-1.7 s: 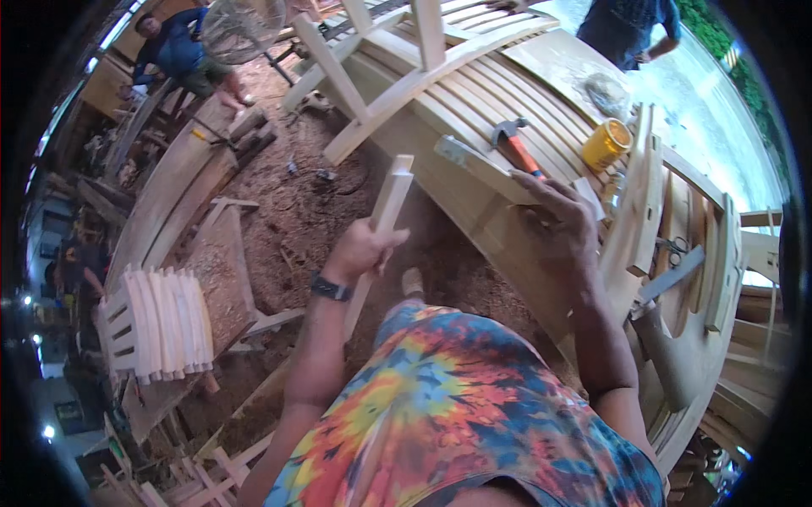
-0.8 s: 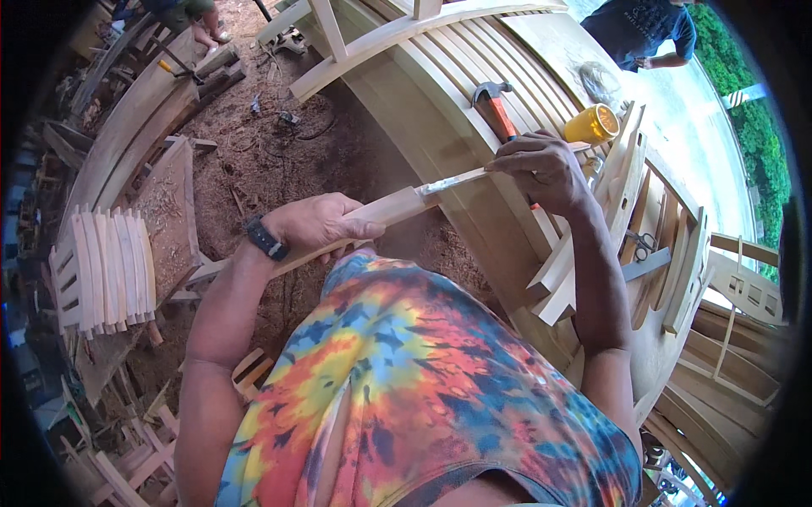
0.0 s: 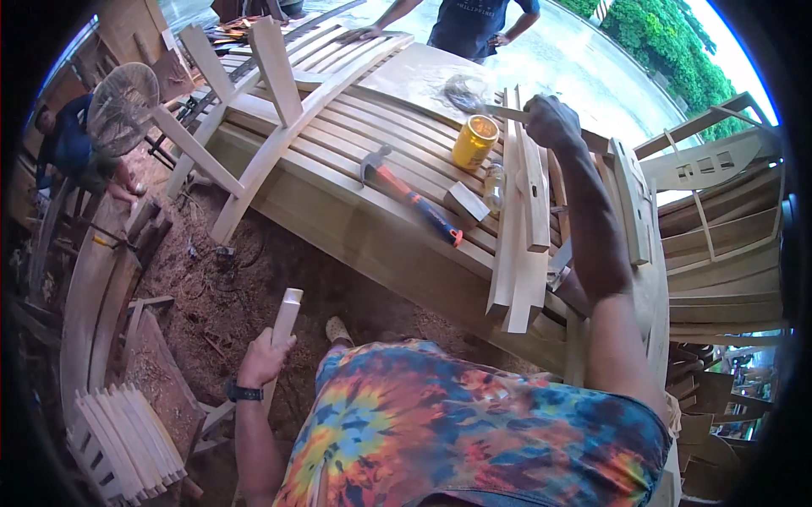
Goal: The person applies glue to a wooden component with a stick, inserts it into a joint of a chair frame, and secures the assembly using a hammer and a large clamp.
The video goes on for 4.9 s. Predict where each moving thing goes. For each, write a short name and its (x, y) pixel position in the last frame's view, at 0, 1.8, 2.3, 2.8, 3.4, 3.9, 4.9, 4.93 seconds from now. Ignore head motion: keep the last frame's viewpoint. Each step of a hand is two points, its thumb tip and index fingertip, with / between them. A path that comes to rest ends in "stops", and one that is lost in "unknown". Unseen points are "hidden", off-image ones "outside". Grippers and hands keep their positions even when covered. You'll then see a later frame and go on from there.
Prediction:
curved wooden rail with tenon ends: (275, 355) (258, 295) (86, 341) (71, 281) (129, 153) (130, 151) (141, 136) (142, 133)
flat wooden glue stick: (523, 117) hidden (526, 133) stops
claw hammer with orange and black handle: (409, 195) (409, 195) (409, 195) (398, 193) (382, 178) (323, 131) (140, 88) (141, 90)
left hand: (292, 333)/(282, 341) (290, 297)/(271, 287) (55, 334)/(67, 337) (51, 268)/(59, 256) (132, 135)/(137, 131) (147, 142)/(149, 142) (167, 132)/(167, 140) (169, 132)/(169, 139)
right hand: (534, 115)/(525, 110) (291, 290)/(273, 258) (432, 203)/(439, 186) (443, 224)/(441, 202) (428, 219)/(444, 228) (375, 164)/(379, 192) (174, 74)/(172, 72) (173, 73)/(172, 72)

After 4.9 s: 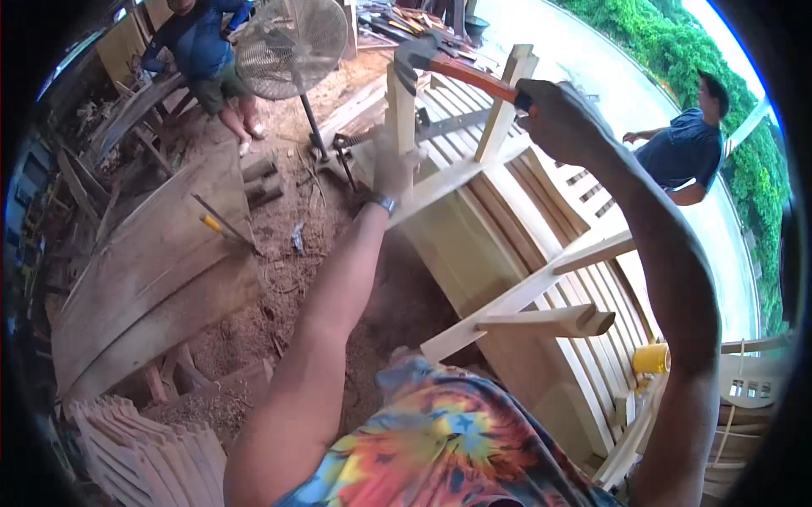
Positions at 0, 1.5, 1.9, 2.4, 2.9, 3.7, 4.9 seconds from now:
flat wooden glue stick: (688, 378) (688, 378) (688, 378) (688, 378) (692, 373) (700, 365) (470, 123)
claw hammer with orange and black handle: (480, 80) (601, 340) (598, 360) (604, 371) stops
left hand: (417, 137)/(412, 148) (502, 373)/(504, 361) unknown
right hand: (532, 105)/(521, 92) (594, 349)/(599, 342) (590, 359)/(600, 347) (693, 424)/(700, 416) (679, 360)/(681, 346) (701, 374)/(692, 365) (482, 146)/(478, 122)

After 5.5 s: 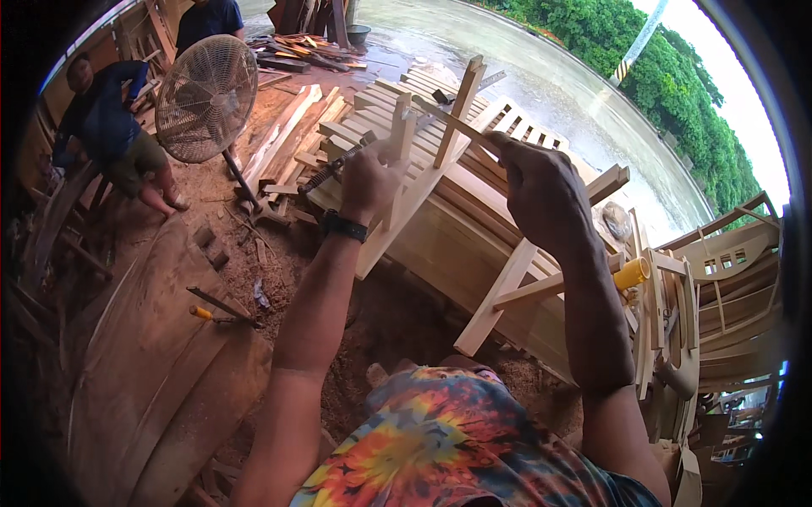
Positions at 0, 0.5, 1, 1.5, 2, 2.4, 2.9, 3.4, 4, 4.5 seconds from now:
flat wooden glue stick: (482, 139) (474, 148) (542, 90) (523, 100) (484, 110) (468, 113) (497, 119) (473, 127) (522, 93) (533, 89)
left hand: (406, 153)/(399, 145) (411, 153)/(403, 146) (416, 209)/(393, 209) (478, 164)/(460, 140) (455, 117)/(447, 100) (447, 117)/(443, 107) (446, 118)/(440, 108) (446, 116)/(440, 106) (449, 116)/(443, 107) (453, 117)/(448, 109)
right hand: (514, 162)/(489, 137) (495, 155)/(484, 142) (561, 105)/(549, 89) (527, 109)/(521, 95) (479, 110)/(486, 90) (463, 120)/(470, 95) (502, 128)/(498, 109) (479, 115)/(471, 101) (535, 99)/(523, 82) (542, 96)/(524, 78)

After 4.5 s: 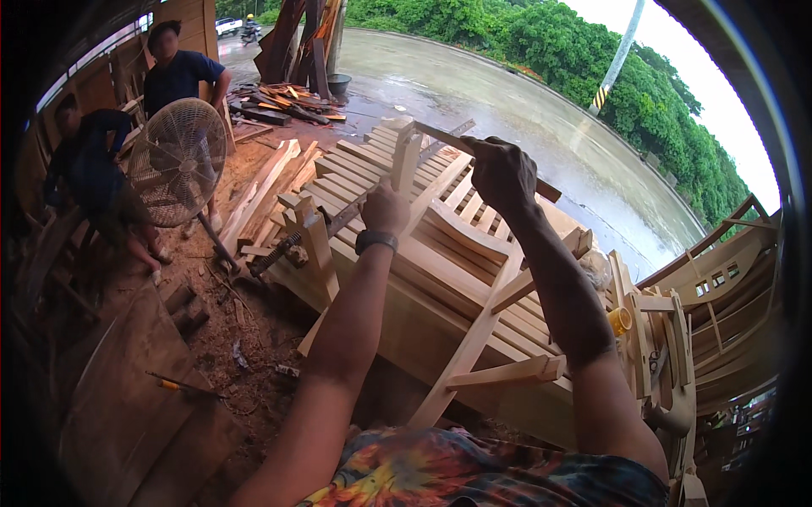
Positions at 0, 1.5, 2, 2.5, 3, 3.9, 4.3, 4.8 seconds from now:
flat wooden glue stick: (475, 151) (471, 154) (480, 150) (472, 154) (470, 156) (482, 152) (511, 161) (636, 242)
left hand: (397, 188)/(392, 179) (396, 187)/(395, 177) (397, 185)/(395, 177) (396, 186)/(394, 177) (399, 185)/(395, 177) (397, 186)/(392, 176) (398, 185)/(394, 177) (446, 241)/(436, 231)
right hand: (483, 157)/(463, 139) (477, 155)/(466, 145) (485, 150)/(471, 139) (475, 156)/(465, 147) (478, 162)/(461, 147) (473, 152)/(462, 147) (486, 159)/(472, 152) (644, 255)/(641, 236)

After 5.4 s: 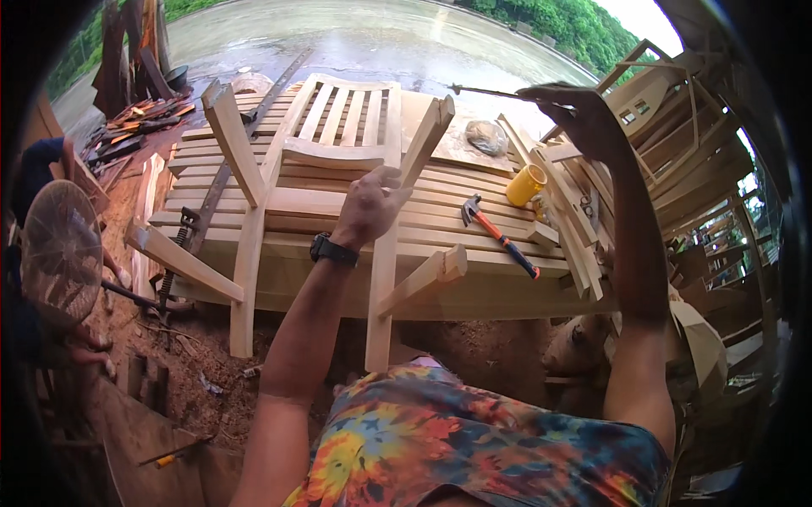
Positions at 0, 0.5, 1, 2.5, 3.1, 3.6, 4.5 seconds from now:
flat wooden glue stick: (527, 96) (493, 74) (508, 53) (504, 58) (469, 104) (445, 104) (510, 150)
left hand: (407, 185)/(394, 171) (428, 171)/(394, 129) (431, 169)/(414, 130) (452, 170)/(429, 135) (453, 170)/(430, 135) (456, 167)/(433, 135) (450, 171)/(428, 141)
right hand: (540, 102)/(519, 88) (506, 68)/(484, 74) (519, 48)/(498, 55) (502, 69)/(497, 66) (476, 120)/(486, 117) (460, 128)/(462, 117) (499, 144)/(496, 131)

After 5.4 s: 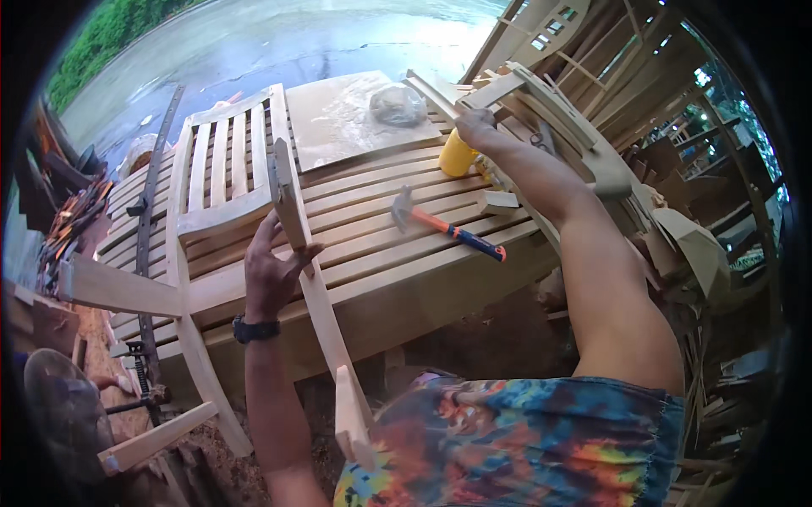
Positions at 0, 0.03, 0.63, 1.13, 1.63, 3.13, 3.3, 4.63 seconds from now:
flat wooden glue stick: (469, 114) (469, 117) (517, 132) (397, 110) (430, 66) (308, 62) (327, 71) (326, 80)
left hand: (318, 244)/(289, 208) (319, 244)/(290, 209) (318, 243)/(291, 211) (331, 230)/(298, 197) (341, 225)/(305, 190) (346, 221)/(314, 189) stops
right hand: (466, 125)/(465, 125) (467, 127)/(466, 127) (530, 137)/(523, 131) (430, 112)/(397, 98) (469, 59)/(416, 58) (286, 93)/(300, 82) (316, 105)/(312, 81) (309, 111)/(308, 91)

